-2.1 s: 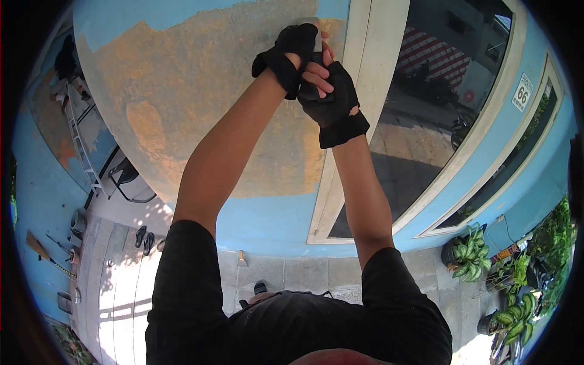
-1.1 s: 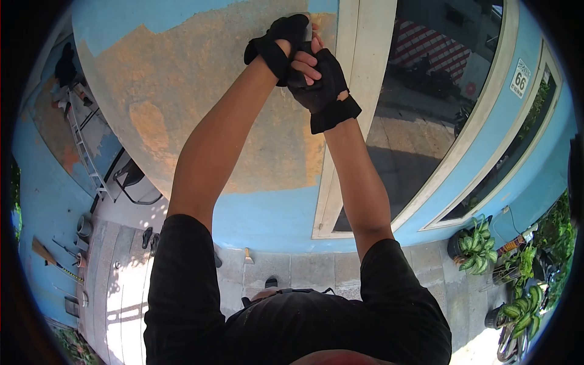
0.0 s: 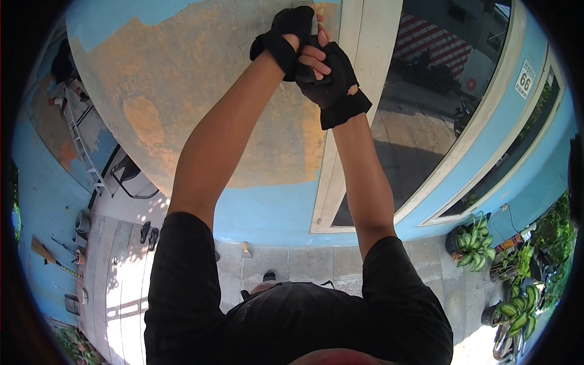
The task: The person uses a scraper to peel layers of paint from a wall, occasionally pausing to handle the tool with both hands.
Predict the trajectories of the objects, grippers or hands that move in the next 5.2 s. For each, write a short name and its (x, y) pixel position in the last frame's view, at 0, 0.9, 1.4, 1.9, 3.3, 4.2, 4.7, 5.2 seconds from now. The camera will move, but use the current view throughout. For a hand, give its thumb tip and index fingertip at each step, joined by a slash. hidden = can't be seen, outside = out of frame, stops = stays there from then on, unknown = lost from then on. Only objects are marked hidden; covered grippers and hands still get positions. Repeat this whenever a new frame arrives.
left hand: (311, 6)/(320, 22) (310, 3)/(318, 20) (312, 1)/(321, 17) (308, 3)/(319, 16) outside/(313, 10) (314, 9)/(317, 22) stops

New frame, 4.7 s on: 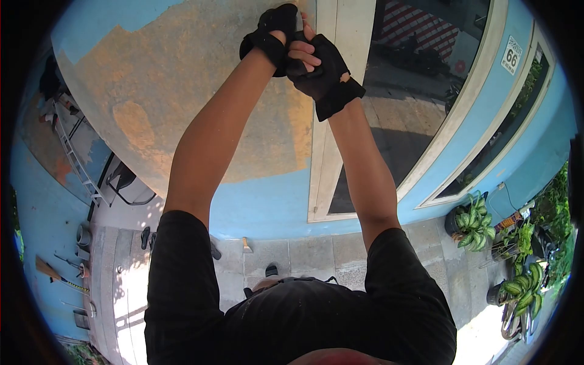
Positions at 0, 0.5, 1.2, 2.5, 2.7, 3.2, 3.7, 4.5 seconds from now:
metal paint scraper with black handle: (299, 32) (297, 21) (312, 72) (282, 175) (295, 116) (300, 26) (301, 22) (298, 27)
left hand: outside/(299, 15) (289, 0)/(299, 13) (292, 90)/(301, 102) (276, 153)/(290, 159) (288, 91)/(302, 98) (289, 1)/(304, 11) stops
right hand: (309, 22)/(306, 10) (307, 20)/(305, 8) (313, 76)/(304, 64) (295, 186)/(284, 183) (309, 123)/(297, 118) (312, 26)/(313, 20) (311, 23)/(309, 17) (307, 24)/(302, 15)

